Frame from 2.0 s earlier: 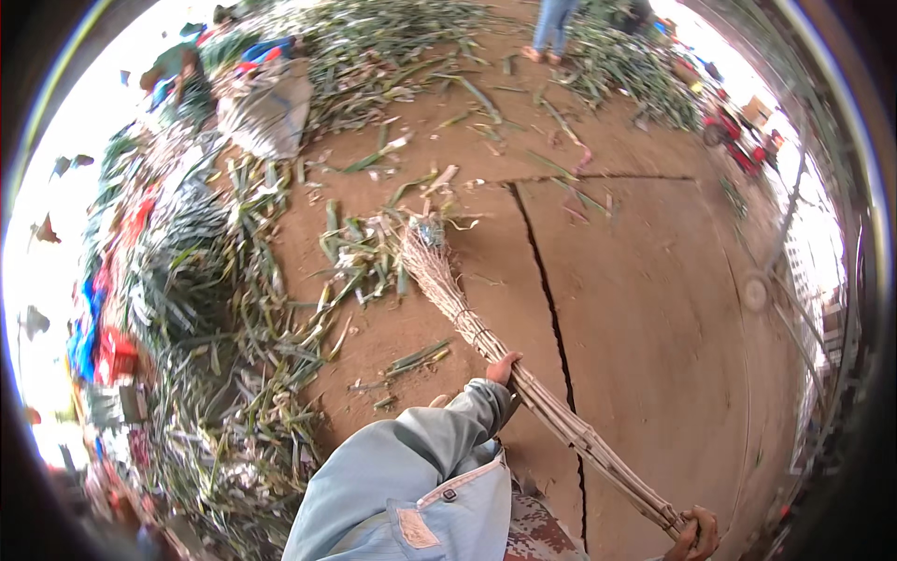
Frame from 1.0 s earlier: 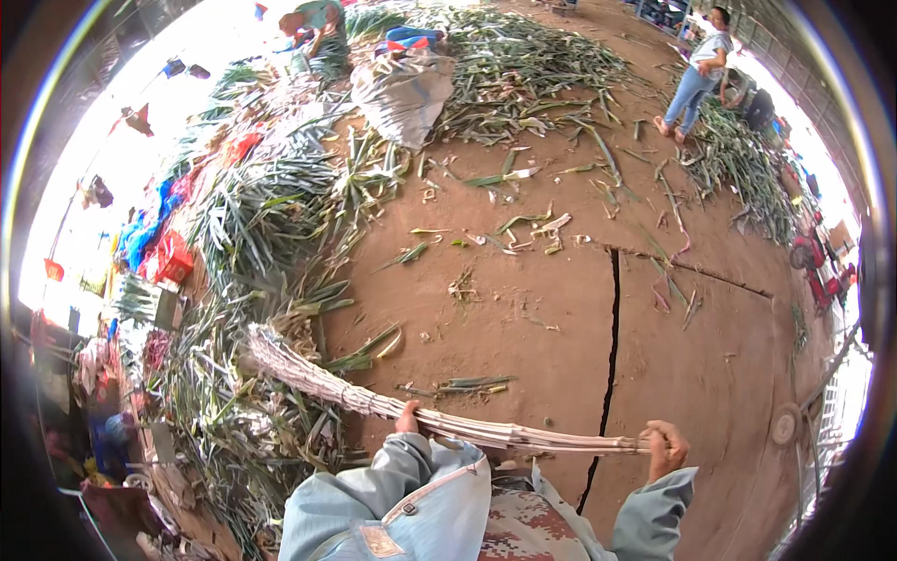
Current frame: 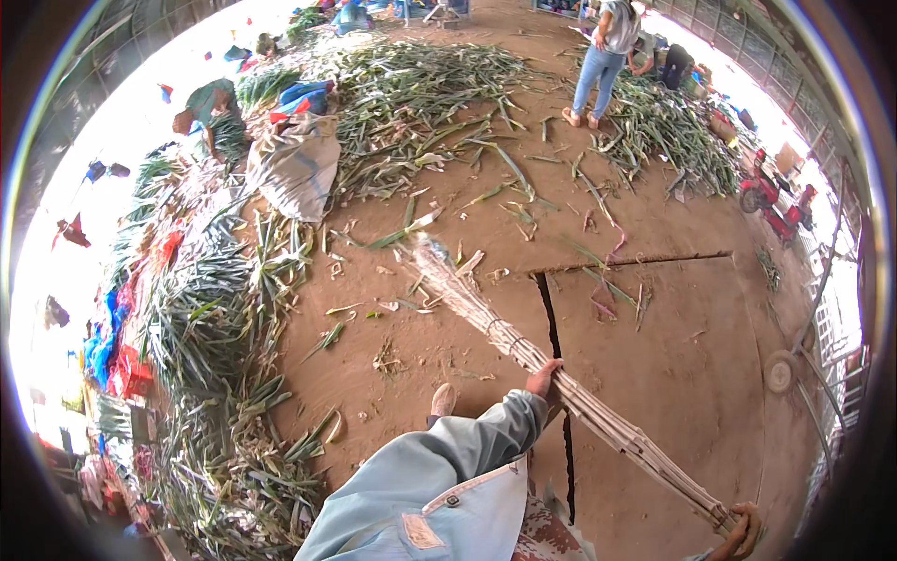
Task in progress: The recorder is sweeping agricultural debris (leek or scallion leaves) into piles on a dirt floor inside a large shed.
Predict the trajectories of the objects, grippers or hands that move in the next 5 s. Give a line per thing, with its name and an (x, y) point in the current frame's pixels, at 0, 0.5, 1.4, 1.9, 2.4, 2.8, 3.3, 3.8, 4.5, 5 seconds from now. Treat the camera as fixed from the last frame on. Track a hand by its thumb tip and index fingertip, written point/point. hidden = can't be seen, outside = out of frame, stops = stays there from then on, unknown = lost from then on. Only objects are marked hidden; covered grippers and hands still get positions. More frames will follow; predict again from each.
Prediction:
twig broom: (544, 369) (503, 337) (373, 357) (445, 293) (510, 272) (470, 213) (429, 158) (424, 116) (386, 72) (395, 65)
left hand: (557, 359)/(557, 367) (511, 333)/(513, 341) (347, 364)/(355, 366) (436, 296)/(452, 299) (514, 288)/(527, 297) (475, 223)/(486, 231) (473, 185)/(478, 195) (462, 138)/(465, 146) (407, 80)/(409, 86) (386, 79)/(405, 87)
right hand: (737, 513)/(734, 507) (707, 449)/(705, 444) (533, 297)/(529, 284) (625, 367)/(624, 346) (641, 365)/(646, 345) (569, 296)/(578, 282) (487, 208)/(496, 199) (467, 143)/(474, 140) (406, 74)/(410, 74) (414, 51)/(421, 54)

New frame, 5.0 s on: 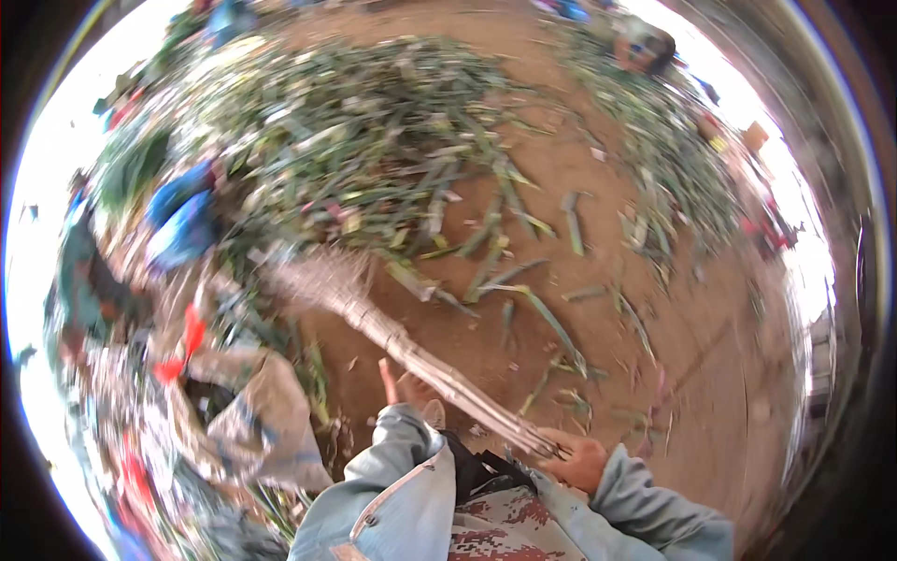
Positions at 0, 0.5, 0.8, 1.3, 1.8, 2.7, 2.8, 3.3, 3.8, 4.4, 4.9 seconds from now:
twig broom: (406, 352) (510, 428) (586, 464) (670, 448) (738, 385) (739, 418) (739, 417) (755, 370) (772, 323) (775, 268) (784, 242)
left hand: (381, 363)/(428, 359) (484, 397)/(488, 406) (551, 427)/(555, 436) (627, 417)/(630, 425) (709, 359)/(707, 369) (705, 401)/(700, 402) (705, 401)/(700, 401) (719, 367)/(717, 372) (744, 318)/(741, 324) (756, 273)/(751, 275) (767, 237)/(767, 242)
right hand: (542, 464)/(540, 427) (637, 529)/(636, 508) (681, 537)/(683, 522) (737, 508)/(737, 501) (767, 455)/(769, 450) (781, 418)/(778, 412) (782, 415)/(778, 409) (800, 371)/(798, 368) (807, 338)/(806, 335) (810, 290)/(810, 288) (809, 269)/(809, 267)

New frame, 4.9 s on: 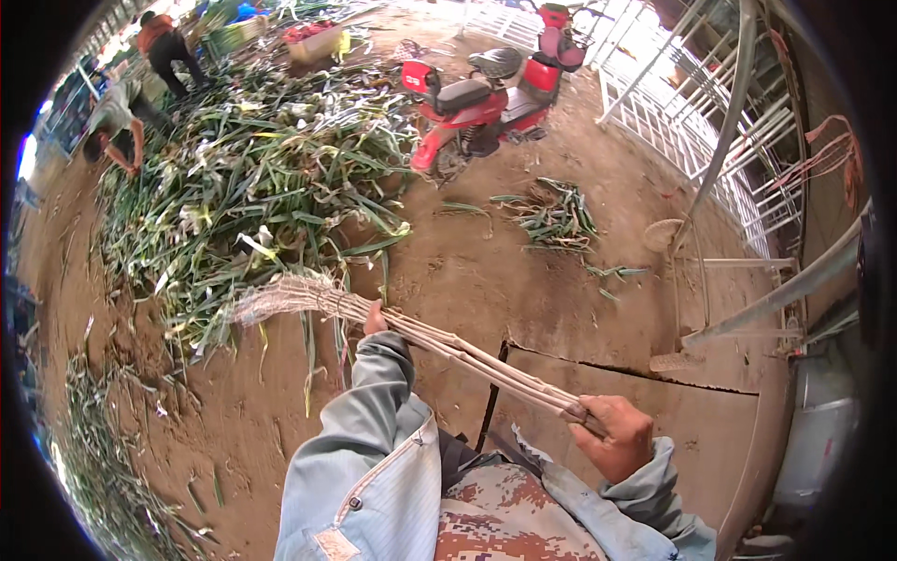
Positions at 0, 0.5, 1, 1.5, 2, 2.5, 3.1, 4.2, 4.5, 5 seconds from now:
twig broom: (409, 328) (520, 361) (649, 351) (680, 280) (672, 308) (635, 334) (472, 320) outside outside outside
left hand: (378, 300)/(391, 307) (493, 342)/(501, 346) (667, 352)/(664, 359) (673, 300)/(669, 307) (652, 314)/(650, 320) (613, 325)/(608, 335) (521, 329)/(517, 336) (488, 531)/(492, 531) outside outside/(519, 556)
right hand: (579, 432)/(588, 405) (707, 354)/(707, 353) (779, 434)/(773, 440) (750, 388)/(753, 382) (792, 362)/(790, 354) (765, 382)/(763, 376) (672, 379)/(667, 374) (606, 426)/(586, 422) (578, 522)/(557, 519) (585, 560)/(559, 560)

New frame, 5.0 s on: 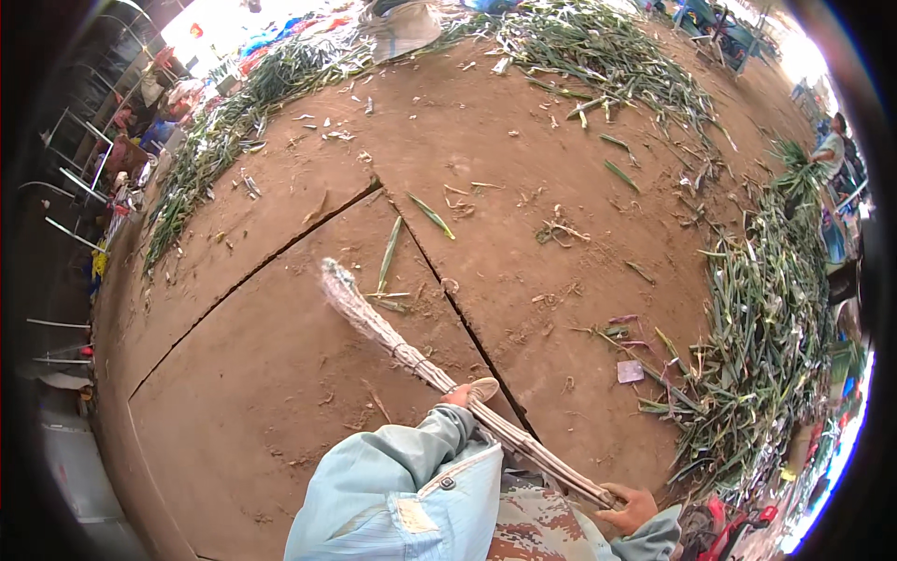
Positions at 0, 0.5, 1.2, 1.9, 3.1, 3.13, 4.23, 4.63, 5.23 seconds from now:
twig broom: (443, 383) (523, 364) (440, 296) (548, 355) (470, 338) (464, 334) (400, 360) (377, 407) (387, 399)
left hand: (467, 384)/(462, 394) (551, 386)/(534, 395) (457, 300)/(449, 308) (574, 394)/(554, 390) (502, 355)/(489, 358) (491, 346)/(481, 350) (458, 372)/(460, 378) (429, 400)/(428, 407) (428, 388)/(434, 394)
right hand: (596, 515)/(603, 488) (634, 544)/(641, 519) (550, 456)/(556, 432) outside/(611, 553) (595, 538)/(600, 515) (589, 531)/(594, 508) (608, 478)/(608, 453) stops

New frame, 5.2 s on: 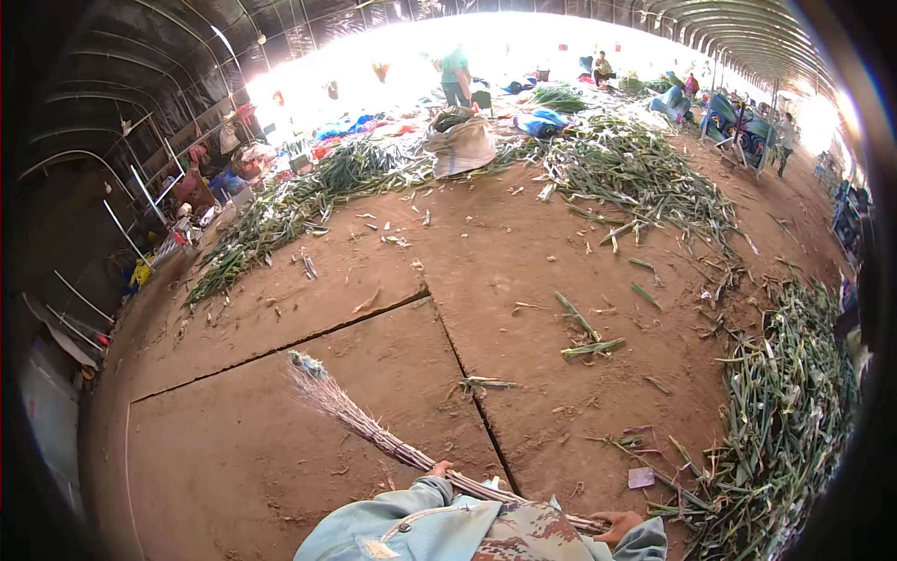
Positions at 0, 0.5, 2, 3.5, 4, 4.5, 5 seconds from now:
twig broom: (413, 457) (421, 462) (403, 478) (411, 476) (418, 474) stops
left hand: (448, 461)/(452, 466) (453, 465)/(456, 470) (440, 479)/(445, 484) (445, 477)/(445, 483) (450, 477)/(452, 482) stops

